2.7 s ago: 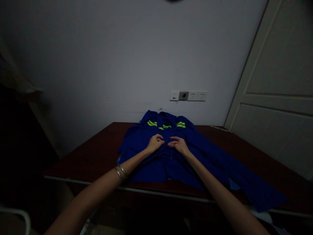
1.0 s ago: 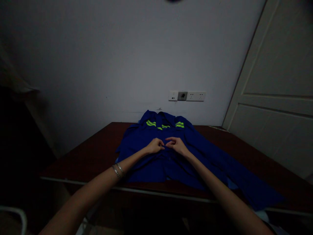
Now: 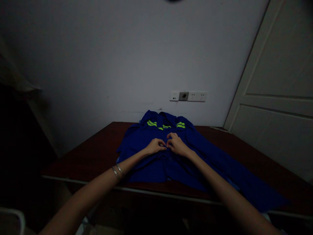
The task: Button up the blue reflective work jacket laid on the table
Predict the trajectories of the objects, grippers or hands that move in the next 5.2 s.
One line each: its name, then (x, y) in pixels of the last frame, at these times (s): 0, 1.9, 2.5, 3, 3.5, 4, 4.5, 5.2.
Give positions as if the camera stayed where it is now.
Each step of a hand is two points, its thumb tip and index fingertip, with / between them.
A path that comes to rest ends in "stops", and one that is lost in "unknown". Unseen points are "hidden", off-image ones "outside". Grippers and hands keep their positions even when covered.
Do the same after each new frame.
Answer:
blue reflective work jacket: (168, 150) (168, 150) (168, 150) (168, 150) (167, 150) (166, 150) (165, 151) (163, 146)
left hand: (166, 149)/(166, 147) (165, 150)/(165, 149) (165, 149)/(165, 147) (165, 153)/(164, 149) (159, 166)/(156, 158) (151, 154)/(152, 155) (120, 138)/(121, 140) (125, 135)/(124, 136)
right hand: (168, 146)/(167, 147) (168, 146)/(168, 147) (168, 147)/(169, 149) (168, 148)/(168, 146) (176, 162)/(172, 154) (178, 160)/(175, 160) (175, 181)/(170, 179) (167, 143)/(166, 148)

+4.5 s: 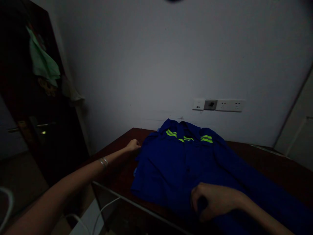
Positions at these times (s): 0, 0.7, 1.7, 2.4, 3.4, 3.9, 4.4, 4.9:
blue reflective work jacket: (187, 170) (185, 163) (184, 159) (183, 159) (181, 150) (178, 147) stops
left hand: (140, 147)/(140, 148) (144, 144)/(143, 144) (144, 142)/(142, 144) (139, 132)/(138, 134) (131, 112)/(132, 113) (142, 116)/(143, 117) (141, 125)/(145, 123) (139, 123)/(140, 124)
right hand: (205, 221)/(197, 215) (192, 163)/(191, 169) (187, 149)/(185, 153) (183, 149)/(180, 153) (157, 128)/(156, 123) (142, 124)/(144, 115) (148, 121)/(148, 123) (157, 126)/(158, 127)

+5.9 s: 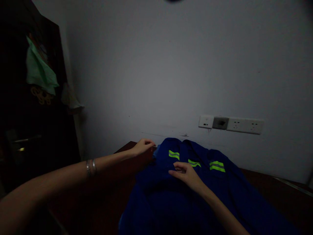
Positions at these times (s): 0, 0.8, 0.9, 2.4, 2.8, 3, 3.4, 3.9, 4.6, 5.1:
left hand: (154, 144)/(155, 147) (176, 148)/(177, 151) (176, 148)/(177, 152) (182, 157)/(182, 159) (182, 156)/(183, 160) unknown
right hand: (169, 172)/(169, 172) (179, 168)/(178, 167) (180, 169)/(178, 166) (186, 165)/(184, 158) (187, 165)/(184, 160) (187, 166)/(184, 160) (187, 165)/(184, 160) (188, 164)/(185, 161) (190, 161)/(189, 159) (188, 162)/(194, 163)

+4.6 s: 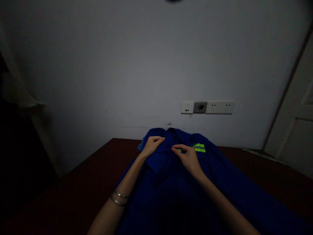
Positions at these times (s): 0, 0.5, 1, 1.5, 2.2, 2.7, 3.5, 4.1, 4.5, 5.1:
left hand: (165, 138)/(166, 144) (167, 140)/(167, 146) (168, 142)/(169, 146) (169, 144)/(170, 148) (168, 149)/(170, 148) (167, 150)/(168, 150) (168, 151)/(169, 151) (167, 151)/(169, 152) (167, 151)/(168, 151) (168, 155)/(168, 154)
right hand: (173, 148)/(172, 147) (171, 150)/(177, 150) (171, 150)/(179, 150) (171, 150)/(180, 150) (170, 151)/(174, 148) (172, 153)/(171, 146) (175, 154)/(171, 154) (170, 152)/(170, 152) stops

